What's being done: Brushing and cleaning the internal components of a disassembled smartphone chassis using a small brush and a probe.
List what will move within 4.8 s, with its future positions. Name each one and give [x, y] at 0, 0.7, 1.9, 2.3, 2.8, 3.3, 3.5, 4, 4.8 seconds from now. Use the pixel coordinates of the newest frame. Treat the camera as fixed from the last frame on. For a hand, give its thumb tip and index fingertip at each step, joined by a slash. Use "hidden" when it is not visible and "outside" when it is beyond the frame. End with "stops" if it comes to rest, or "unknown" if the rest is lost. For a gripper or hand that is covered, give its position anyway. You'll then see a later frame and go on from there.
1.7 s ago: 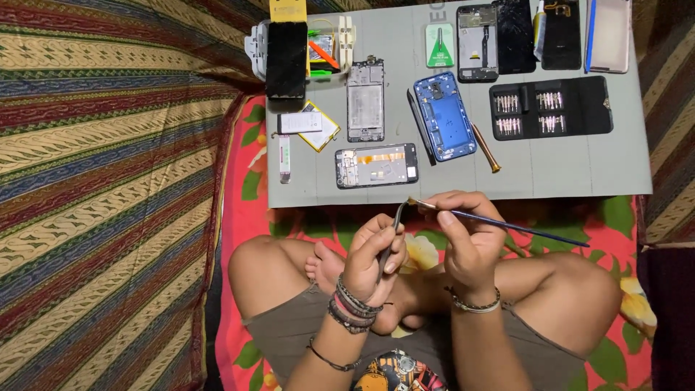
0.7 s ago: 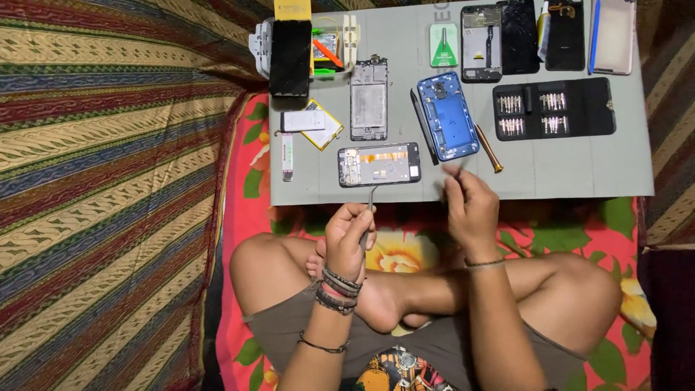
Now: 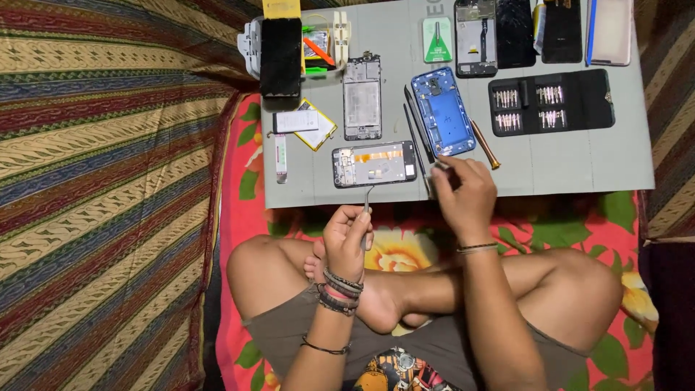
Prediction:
curved metal tweezers: [366, 220] [364, 219] [386, 228] [387, 226] [386, 228] [388, 229] stops
gold precision screwdriver: [484, 143] [507, 146] [417, 226] [417, 225] [418, 226] [420, 229] stops
left hand: [365, 213]/[368, 211] [363, 219]/[365, 216] [391, 232]/[387, 231] [391, 231]/[388, 228] [388, 230]/[383, 227] [390, 232]/[386, 228] stops
right hand: [433, 171]/[439, 159] [505, 165]/[508, 152] [431, 236]/[422, 227] [430, 233]/[422, 224] [431, 233]/[420, 227] [423, 236]/[422, 226] stops

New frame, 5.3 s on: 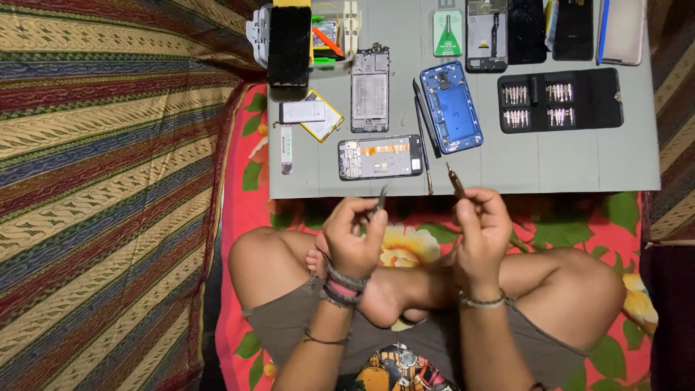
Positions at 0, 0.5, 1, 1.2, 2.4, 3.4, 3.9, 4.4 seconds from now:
curved metal tweezers: [379, 209] [386, 146] [388, 142] stops
gold precision screwdriver: [458, 188] [467, 168] [455, 166] [454, 166] [453, 166] [431, 150] [439, 147] [435, 139]
left hand: [380, 209]/[377, 204] [392, 146]/[387, 142] stops
right hand: [465, 202]/[465, 195] [465, 171]/[468, 165] [457, 169]/[458, 168] [456, 170]/[458, 170] [456, 168]/[459, 169] [433, 154]/[431, 146] [419, 139]/[439, 147] [411, 140]/[421, 132]

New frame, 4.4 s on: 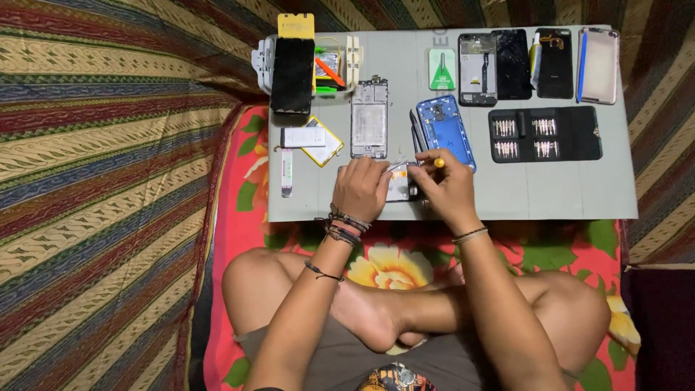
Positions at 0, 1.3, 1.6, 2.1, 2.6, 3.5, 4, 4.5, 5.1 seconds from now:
right hand: [409, 167]/[418, 160] [425, 174]/[422, 162] [424, 169]/[438, 150] [431, 170]/[421, 155] [425, 175]/[418, 167] [427, 172]/[416, 159] [432, 180]/[423, 159] [428, 180]/[418, 161] [425, 180]/[416, 160]

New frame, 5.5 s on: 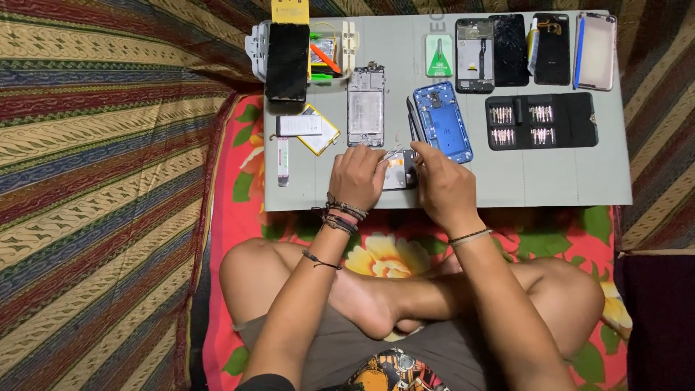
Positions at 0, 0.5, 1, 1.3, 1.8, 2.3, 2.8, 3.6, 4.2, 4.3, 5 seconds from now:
curved metal tweezers: [384, 157] [385, 157] [385, 158] [384, 157] [383, 158] [387, 160] [419, 141] [432, 156] stops
gold precision screwdriver: [417, 160] [418, 160] [417, 160] [417, 160] [438, 152] [511, 157] stops
left hand: [389, 160]/[384, 155] [388, 160]/[383, 155] [389, 161]/[384, 156] [389, 160]/[384, 155] [389, 160]/[383, 156] [394, 160]/[392, 154] [423, 145]/[427, 140] [437, 159]/[430, 159] stops
right hand: [424, 165]/[414, 145] [426, 167]/[416, 146] [424, 166]/[416, 145] [423, 165]/[415, 144] [430, 157]/[446, 129] [510, 154]/[534, 146] [507, 157]/[524, 154] [507, 158]/[520, 155] stops

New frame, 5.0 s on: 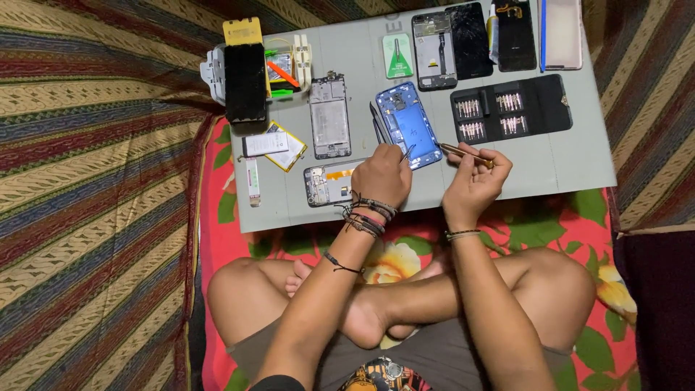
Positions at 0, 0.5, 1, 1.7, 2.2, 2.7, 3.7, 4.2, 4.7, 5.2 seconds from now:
thin blue-handled brush: [377, 133] [377, 133] [377, 133] [377, 133] [386, 165] [423, 187] [445, 221] [433, 214] [442, 208] [434, 209]
curved metal tweezers: [401, 160] [399, 162] [370, 162] [346, 181] [336, 190] [331, 194] [356, 206] [357, 208] [358, 209] [357, 216]
gold precision screwdriver: [467, 154] [465, 154] [446, 149] [431, 160] stops
left hand: [405, 163]/[399, 164] [403, 163]/[398, 164] [370, 167]/[370, 166] [344, 184]/[344, 182] [334, 190]/[334, 189] [330, 196]/[330, 196] [355, 209]/[355, 207] [356, 212]/[356, 210] [356, 211]/[358, 211] [357, 213]/[358, 219]
right hand: [470, 156]/[482, 153] [471, 155]/[482, 153] [451, 151]/[458, 160] [423, 171]/[424, 173] [395, 194]/[398, 180] [424, 199]/[425, 176] [403, 199]/[406, 200] [394, 197]/[397, 197] [399, 194]/[403, 193] [393, 197]/[397, 197]

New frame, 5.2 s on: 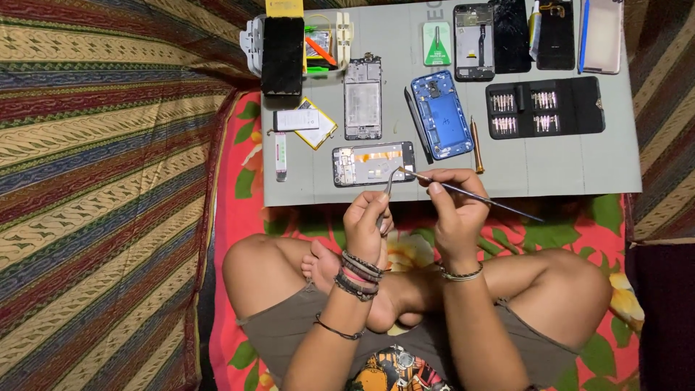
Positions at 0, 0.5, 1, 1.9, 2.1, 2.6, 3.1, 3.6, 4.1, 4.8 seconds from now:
thin blue-handled brush: [471, 195] [469, 199] [474, 199] [475, 202] [481, 195] [467, 190] [477, 194] [416, 145] [416, 153] [416, 153]
curved metal tweezers: [386, 199] [386, 199] [383, 197] [385, 193] [382, 190] [378, 191] [375, 191] stops
gold precision screwdriver: [477, 146] [477, 146] [477, 146] [477, 146] [477, 146] [477, 146] [477, 146] [477, 146] [476, 143] [457, 186]
left hand: [386, 196]/[386, 202] [386, 197]/[386, 204] [383, 198]/[381, 199] [384, 191]/[382, 192] [379, 193]/[377, 192] [377, 194]/[377, 197] [373, 195]/[373, 196] stops
right hand: [431, 180]/[434, 180] [430, 181]/[434, 183] [434, 183]/[438, 185] [435, 180]/[437, 180] [440, 178]/[443, 175] [433, 176]/[435, 175] [437, 178]/[439, 175] [416, 168]/[424, 151] [462, 168]/[479, 154] [455, 202]/[449, 195]

